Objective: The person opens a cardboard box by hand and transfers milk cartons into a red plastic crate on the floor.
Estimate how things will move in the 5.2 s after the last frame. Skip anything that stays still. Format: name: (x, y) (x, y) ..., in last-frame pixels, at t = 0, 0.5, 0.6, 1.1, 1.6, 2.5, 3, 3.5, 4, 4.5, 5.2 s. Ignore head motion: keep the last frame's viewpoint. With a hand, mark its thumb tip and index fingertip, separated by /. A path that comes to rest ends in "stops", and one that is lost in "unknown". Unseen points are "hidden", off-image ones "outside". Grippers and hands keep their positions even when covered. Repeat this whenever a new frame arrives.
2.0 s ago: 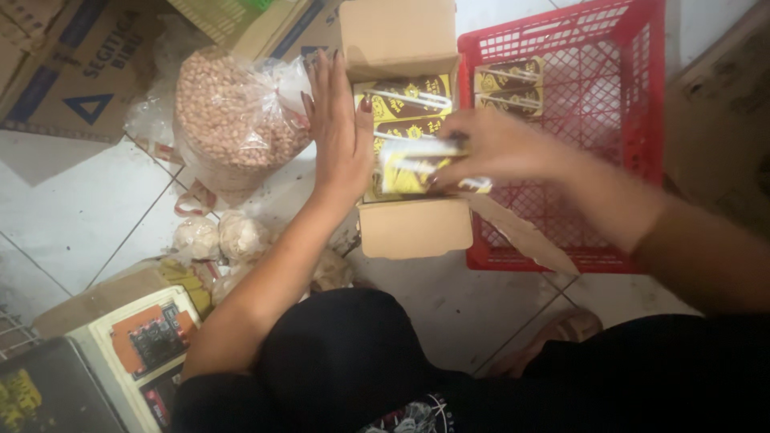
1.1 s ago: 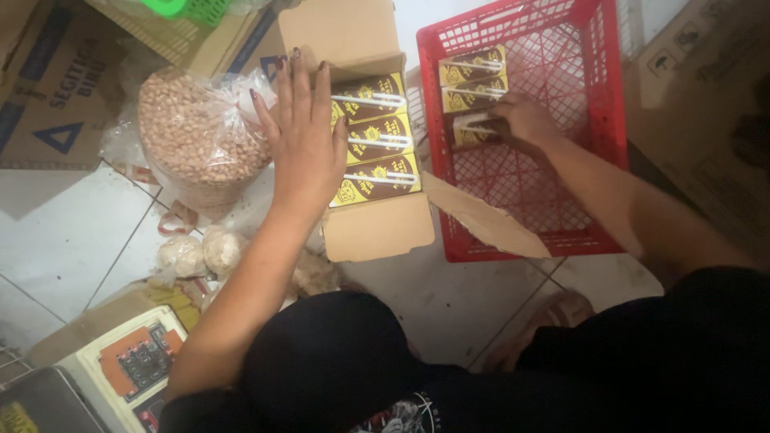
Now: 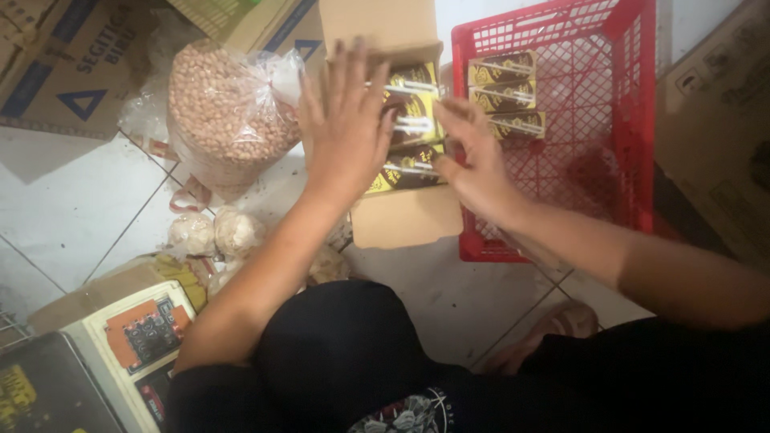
brown cardboard box of drink cartons: (391, 126) (399, 124) (399, 127) (403, 132) (406, 135) (389, 130) (393, 137) (405, 130) (407, 129) (394, 128) (403, 131)
yellow and brown drink carton: (409, 120) (484, 91) (534, 85) (505, 165) (505, 161) stops
yellow and brown drink carton: (403, 170) (403, 170) (403, 170) (403, 170) (403, 170) (403, 178) (538, 139) (486, 191) (486, 188) (507, 180) (507, 180)
yellow and brown drink carton: (409, 82) (409, 82) (409, 82) (409, 82) (409, 82) (409, 82) (409, 82) (409, 82) (409, 82) (409, 82) (412, 101)
left hand: (384, 113)/(376, 60) (381, 119)/(389, 69) (385, 120)/(392, 71) (392, 123)/(395, 71) (384, 116)/(395, 65) (375, 121)/(384, 61) (397, 129)/(396, 81) (416, 151)/(426, 97) (421, 148)/(424, 101) (408, 153)/(409, 93) (404, 126)/(399, 85)
right hand: (437, 158)/(430, 99) (537, 75)/(533, 55) (583, 65)/(574, 49) (522, 166)/(536, 150) (520, 143)/(525, 119) (422, 181)/(422, 141) (560, 135)/(555, 123) (504, 191)/(498, 178) (506, 186)/(504, 182) (490, 101)/(483, 93) (417, 127)/(415, 85)

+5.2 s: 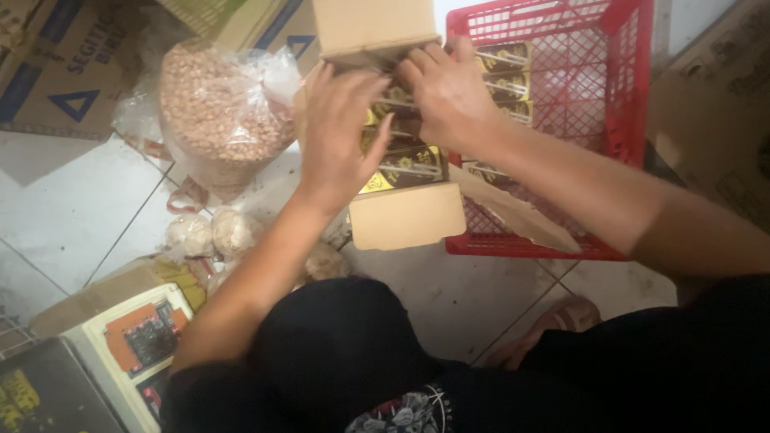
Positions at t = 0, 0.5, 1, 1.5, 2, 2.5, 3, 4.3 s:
brown cardboard box of drink cartons: (387, 126) (390, 126) (397, 128) (391, 124) (383, 122) (366, 125) (371, 125) (344, 120)
yellow and brown drink carton: (397, 94) (573, 136) (518, 202) (498, 193) stops
left hand: (389, 121)/(380, 78) (484, 237)/(507, 183) (465, 276)/(440, 238) (416, 236)/(450, 182) (401, 221)/(430, 190) (393, 219)/(380, 185) (345, 144)/(304, 73) (309, 64)/(303, 56)
right hand: (405, 121)/(399, 77) (580, 153)/(587, 123) (509, 220)/(506, 194) (497, 177)/(496, 169) (447, 156)/(424, 144) (441, 160)/(432, 153) (423, 178)/(413, 172) (383, 210)/(383, 208)

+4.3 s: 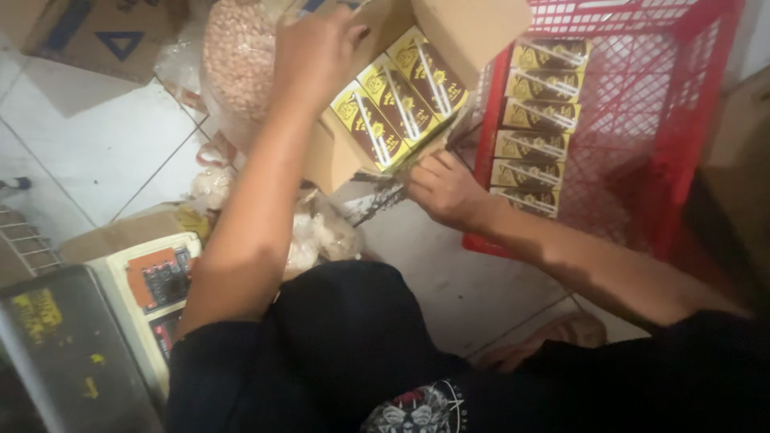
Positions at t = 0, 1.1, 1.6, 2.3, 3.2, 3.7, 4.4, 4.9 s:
brown cardboard box of drink cartons: (391, 90) (386, 88) (399, 89) (407, 90) (429, 90) (433, 89) (448, 95) (445, 91)
yellow and brown drink carton: (396, 101) (396, 101) (396, 101) (396, 101) (396, 101) (451, 101) (553, 165) (547, 148)
left hand: (364, 23)/(359, 13) (371, 20)/(365, 7) (382, 36)/(364, 39) (382, 38)/(374, 9) (447, 108)/(456, 56) (445, 118)/(457, 75) (468, 135)/(467, 81) (453, 128)/(449, 96)
right hand: (414, 191)/(415, 189) (404, 203)/(403, 200) (487, 222)/(488, 212) (444, 161)/(426, 145) (468, 161)/(459, 130) (463, 135)/(467, 120) (591, 170)/(587, 156) (564, 169)/(559, 146)

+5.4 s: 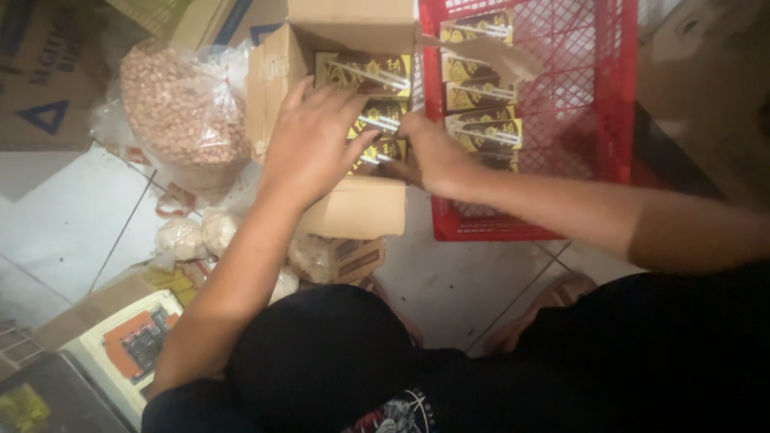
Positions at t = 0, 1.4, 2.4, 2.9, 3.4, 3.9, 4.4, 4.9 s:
yellow and brown drink carton: (375, 154) (510, 117) (479, 96) stops
yellow and brown drink carton: (365, 73) (365, 73) (353, 77) (343, 75) (347, 84) (478, 182) stops
left hand: (375, 131)/(363, 96) (368, 133)/(357, 79) (313, 106)/(325, 40) (308, 107)/(303, 35) (307, 103)/(305, 40) (313, 104)/(313, 40) (349, 117)/(346, 62) (396, 202)/(385, 170)
right hand: (386, 162)/(393, 129) (532, 111)/(539, 92) (385, 96)/(369, 74) (375, 101)/(357, 64) (373, 98)/(351, 64) (494, 200)/(478, 166) (428, 138)/(417, 129) (429, 135)/(411, 129)

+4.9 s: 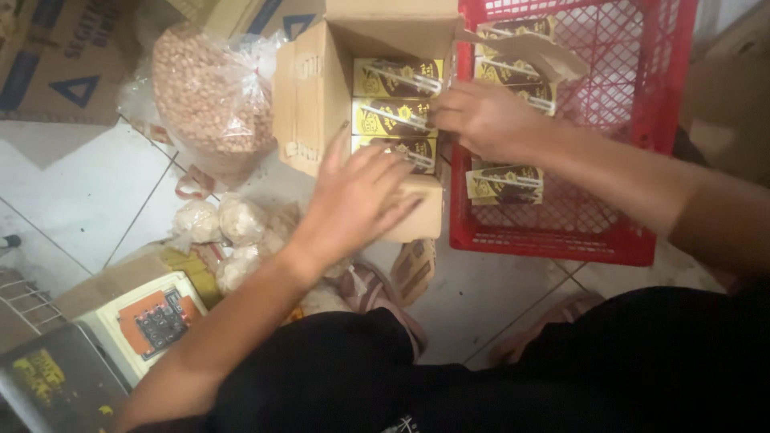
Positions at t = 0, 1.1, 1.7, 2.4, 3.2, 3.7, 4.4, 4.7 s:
brown cardboard box of drink cartons: (383, 102) (359, 93) (344, 89) (317, 91) (315, 89) (315, 87) (323, 98) (335, 117)
left hand: (420, 201)/(411, 167) (379, 176)/(382, 173) (354, 148)/(351, 144) (302, 137)/(290, 133) (334, 141)/(304, 119) (338, 152)/(324, 139) (354, 181)/(355, 172) (356, 184)/(364, 183)
right hand: (456, 129)/(438, 122) (399, 190)/(404, 174) (372, 210)/(384, 211) (363, 155)/(350, 145) (352, 202)/(342, 198) (362, 161)/(354, 156) (392, 168)/(382, 164) (390, 191)/(378, 178)

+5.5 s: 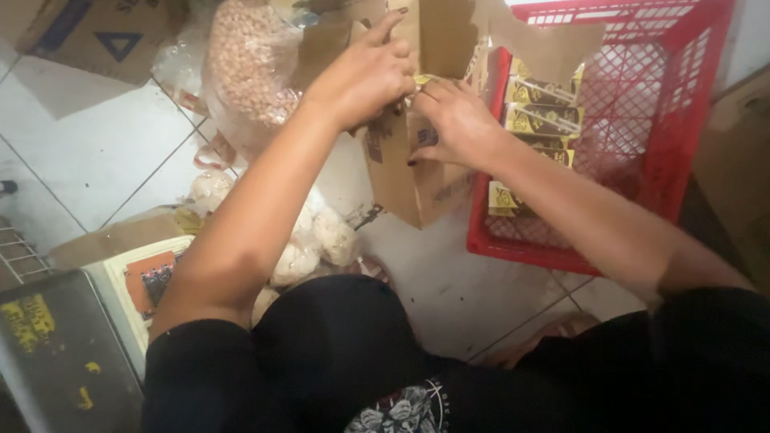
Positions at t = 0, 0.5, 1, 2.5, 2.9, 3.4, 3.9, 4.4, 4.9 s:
brown cardboard box of drink cartons: (423, 108) (428, 107) (436, 103) (441, 98) (449, 103) (453, 134) (443, 138) (401, 132) (389, 127)
left hand: (394, 88)/(400, 97) (400, 69)/(397, 83) (406, 49)/(409, 48) (408, 16)/outside (401, 24)/outside (444, 159)/(444, 102) (420, 208)/(435, 175) (376, 192)/(393, 167) (409, 198)/(415, 155)
right hand: (420, 159)/(417, 109) (409, 137)/(416, 101) (429, 127)/(422, 92) (460, 180)/(464, 167) (486, 203)/(482, 190) (547, 241)/(521, 223) (507, 205)/(482, 196) (453, 210)/(428, 196) (466, 133)/(462, 123)

